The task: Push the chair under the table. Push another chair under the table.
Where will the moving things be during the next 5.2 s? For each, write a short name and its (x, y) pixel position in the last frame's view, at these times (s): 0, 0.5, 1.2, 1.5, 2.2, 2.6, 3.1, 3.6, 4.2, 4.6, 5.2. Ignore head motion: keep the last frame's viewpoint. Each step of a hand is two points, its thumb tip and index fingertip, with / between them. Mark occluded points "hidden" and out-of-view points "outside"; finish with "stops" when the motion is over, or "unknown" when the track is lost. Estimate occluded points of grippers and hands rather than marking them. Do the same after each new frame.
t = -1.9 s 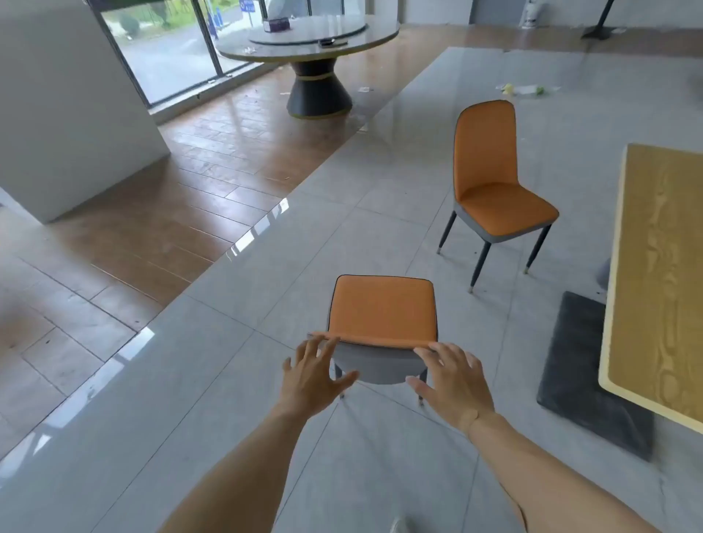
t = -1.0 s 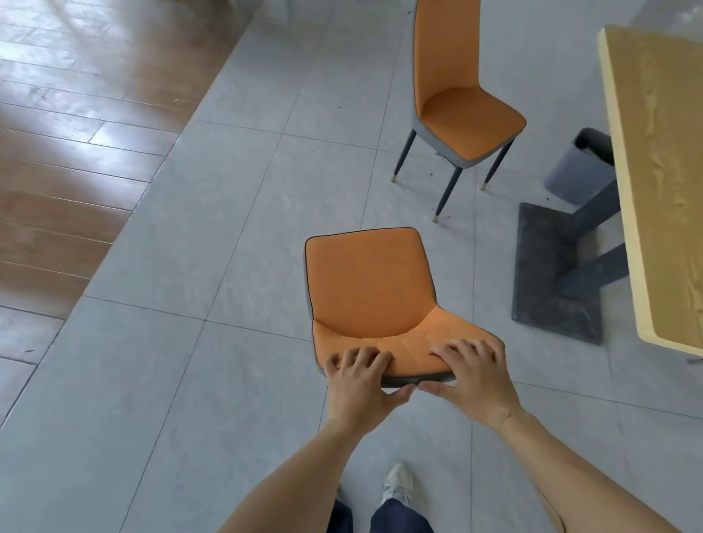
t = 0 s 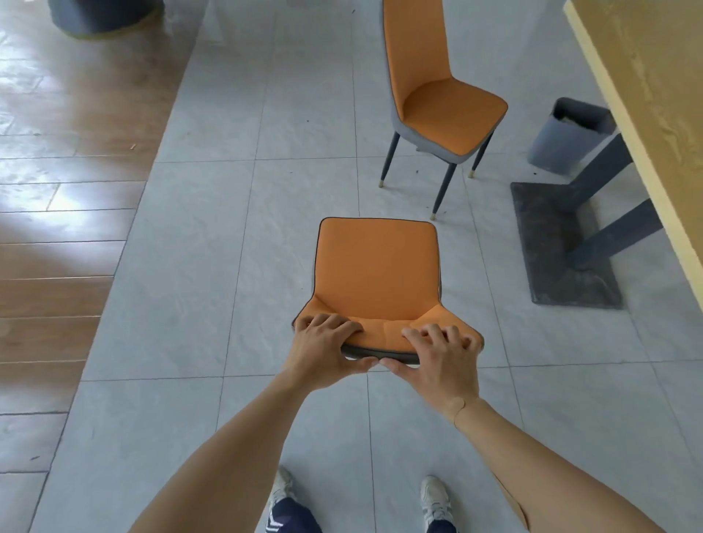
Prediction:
orange chair with grey back: (379, 291) (350, 251) (343, 198) (337, 196) (390, 220) (473, 228) (503, 232) (495, 212) stops
left hand: (372, 357)/(357, 331) (313, 289)/(315, 268) (274, 185)/(289, 179) (260, 168)/(276, 168) (315, 161)/(338, 165) (416, 160)/(432, 161) (453, 160)/(472, 153) (402, 118)/(413, 116) outside outside outside
right hand: (380, 358)/(405, 339) (321, 289)/(350, 284) (282, 190)/(307, 203) (262, 173)/(284, 194) (313, 163)/(331, 185) (419, 161)/(432, 182) (456, 161)/(471, 183) (422, 144)/(449, 151) outside/(349, 5) outside outside

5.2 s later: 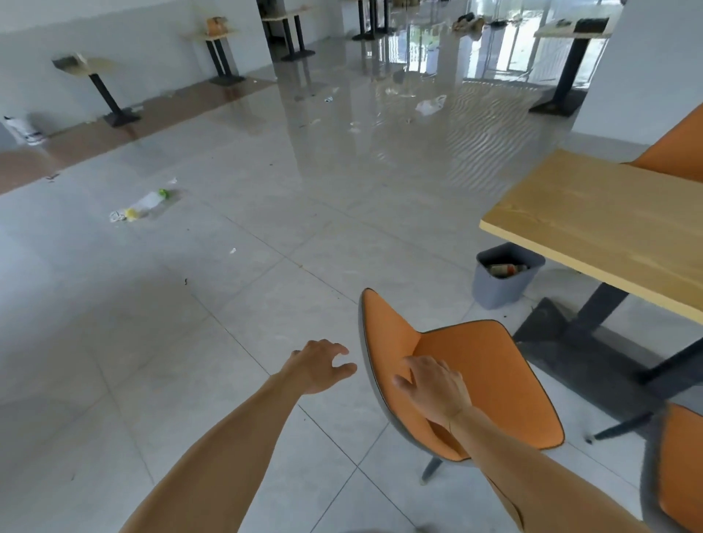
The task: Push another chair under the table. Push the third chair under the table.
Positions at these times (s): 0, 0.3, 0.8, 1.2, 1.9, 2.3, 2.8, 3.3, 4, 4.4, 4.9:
orange chair with grey back: (450, 379) (450, 379) (450, 377) (446, 382) (483, 386) (521, 388) (535, 387) (547, 363) stops
left hand: (354, 360)/(345, 347) (365, 324)/(362, 304) (363, 322)/(379, 314) (371, 337)/(382, 321) (425, 365)/(423, 348) (506, 397)/(486, 377) (535, 399)/(513, 380) (457, 327)/(450, 324) (357, 187)/(356, 191) (382, 149)/(381, 155) (410, 108)/(409, 114)
right hand: (395, 372)/(403, 362) (395, 345)/(407, 336) (371, 340)/(384, 348) (374, 352)/(388, 364) (438, 379)/(457, 392) (530, 408)/(546, 419) (560, 413)/(570, 421) (487, 342)/(492, 353) (386, 187)/(393, 189) (405, 146)/(411, 151) (427, 109)/(432, 113)

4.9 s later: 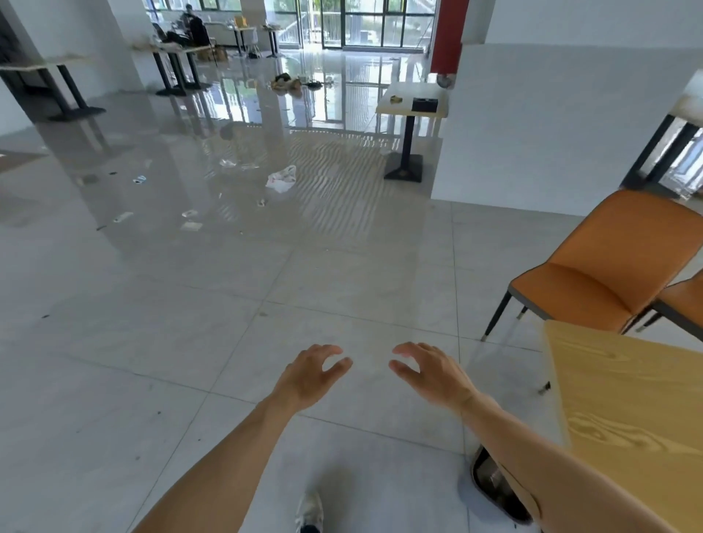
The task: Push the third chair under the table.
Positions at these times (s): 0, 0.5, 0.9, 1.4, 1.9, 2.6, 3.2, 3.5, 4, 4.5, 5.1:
left hand: (349, 359)/(341, 351) (355, 257)/(354, 258) (399, 217)/(396, 221) (441, 183)/(440, 186) (487, 157)/(487, 161) (572, 147)/(571, 151) (657, 177)/(663, 184) (674, 193)/(681, 203) (651, 197)/(672, 205) (664, 198)/(673, 205) (674, 204)/(670, 223)
right hand: (392, 362)/(394, 352) (391, 261)/(395, 262) (427, 219)/(430, 222) (465, 183)/(467, 188) (509, 155)/(512, 161) (595, 152)/(598, 158) (671, 182)/(672, 191) (672, 192)/(672, 203) (611, 187)/(605, 197) (636, 184)/(628, 193) (662, 198)/(642, 207)

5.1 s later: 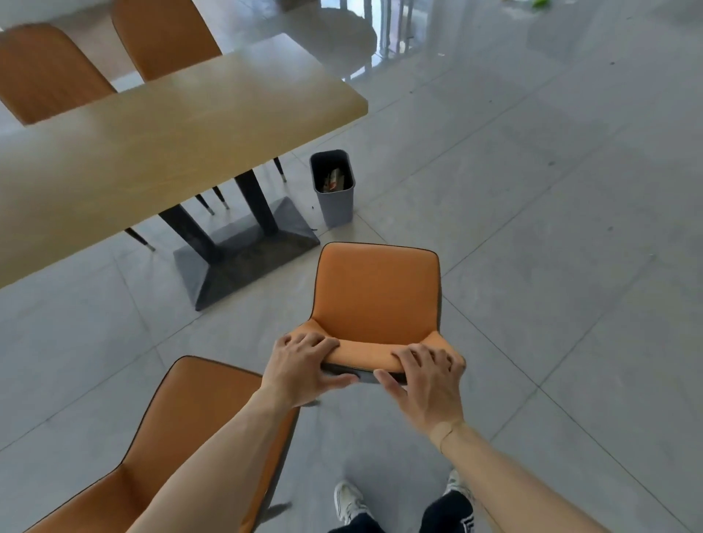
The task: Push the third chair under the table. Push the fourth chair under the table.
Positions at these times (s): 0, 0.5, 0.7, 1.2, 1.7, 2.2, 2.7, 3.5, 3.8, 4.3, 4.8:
orange chair with grey back: (376, 313) (384, 303) (391, 294) (380, 280) (354, 263) (326, 244) (328, 243) (317, 260) stops
left hand: (355, 373)/(340, 342) (397, 354)/(369, 337) (424, 337)/(392, 327) (458, 296)/(421, 302) (403, 270)/(371, 272) (356, 238)/(330, 243) (354, 241)/(330, 246) outside/(293, 532) outside outside outside
right hand: (382, 367)/(399, 361) (417, 346)/(429, 336) (441, 329)/(449, 317) (471, 277)/(455, 266) (418, 253)/(411, 246) (368, 223)/(368, 218) (372, 232)/(372, 217) (342, 479)/(321, 455) outside outside outside

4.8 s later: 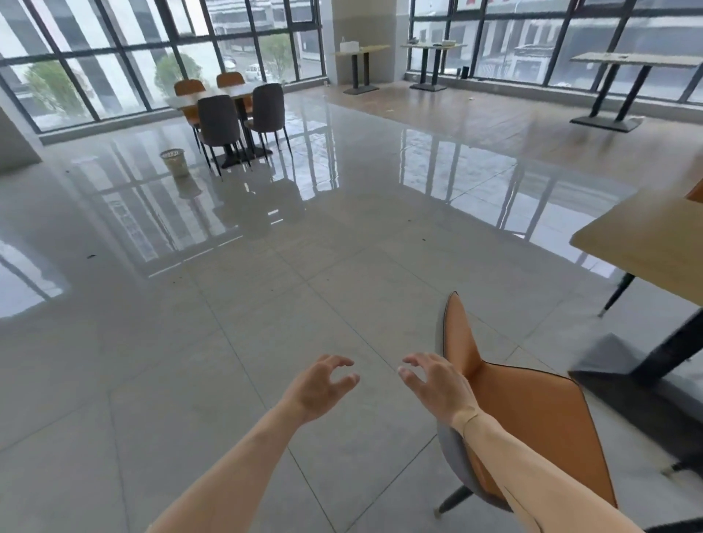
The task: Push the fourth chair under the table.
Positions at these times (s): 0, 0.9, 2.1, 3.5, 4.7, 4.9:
orange chair with grey back: (511, 412) (511, 412) (503, 414) (593, 398) (620, 389) (620, 389)
left hand: (357, 370)/(352, 360) (465, 314)/(471, 314) (448, 327)/(463, 328) (617, 370)/(592, 359) (571, 290)/(557, 287) (528, 250)/(518, 248)
right hand: (403, 365)/(404, 358) (483, 313)/(490, 319) (445, 335)/(463, 366) (637, 380)/(655, 390) (623, 297)/(623, 299) (572, 255)/(572, 255)

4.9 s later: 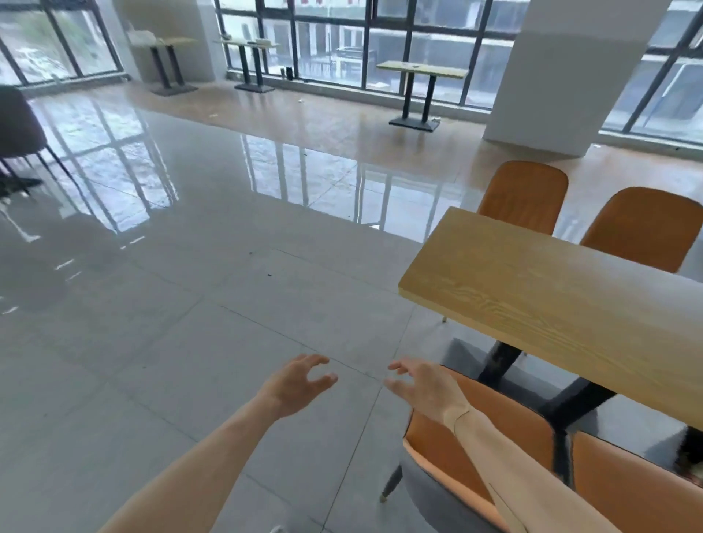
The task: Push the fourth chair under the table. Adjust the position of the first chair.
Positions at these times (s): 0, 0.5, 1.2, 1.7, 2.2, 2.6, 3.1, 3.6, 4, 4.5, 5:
left hand: (334, 375)/(327, 362) (263, 271)/(263, 265) (306, 183)/(306, 183) (334, 164)/(335, 164) (379, 143)/(381, 144) (421, 130)/(423, 131) (461, 127)/(463, 129) (521, 124)/(526, 128) (564, 139)/(571, 144) (571, 156)/(575, 169) (555, 163)/(557, 176)
right hand: (386, 379)/(389, 367) (300, 270)/(305, 265) (329, 187)/(331, 187) (354, 161)/(357, 163) (393, 143)/(398, 145) (435, 130)/(439, 133) (475, 127)/(479, 129) (535, 128)/(542, 130) (568, 147)/(576, 152) (564, 166)/(567, 174) (531, 161)/(526, 166)

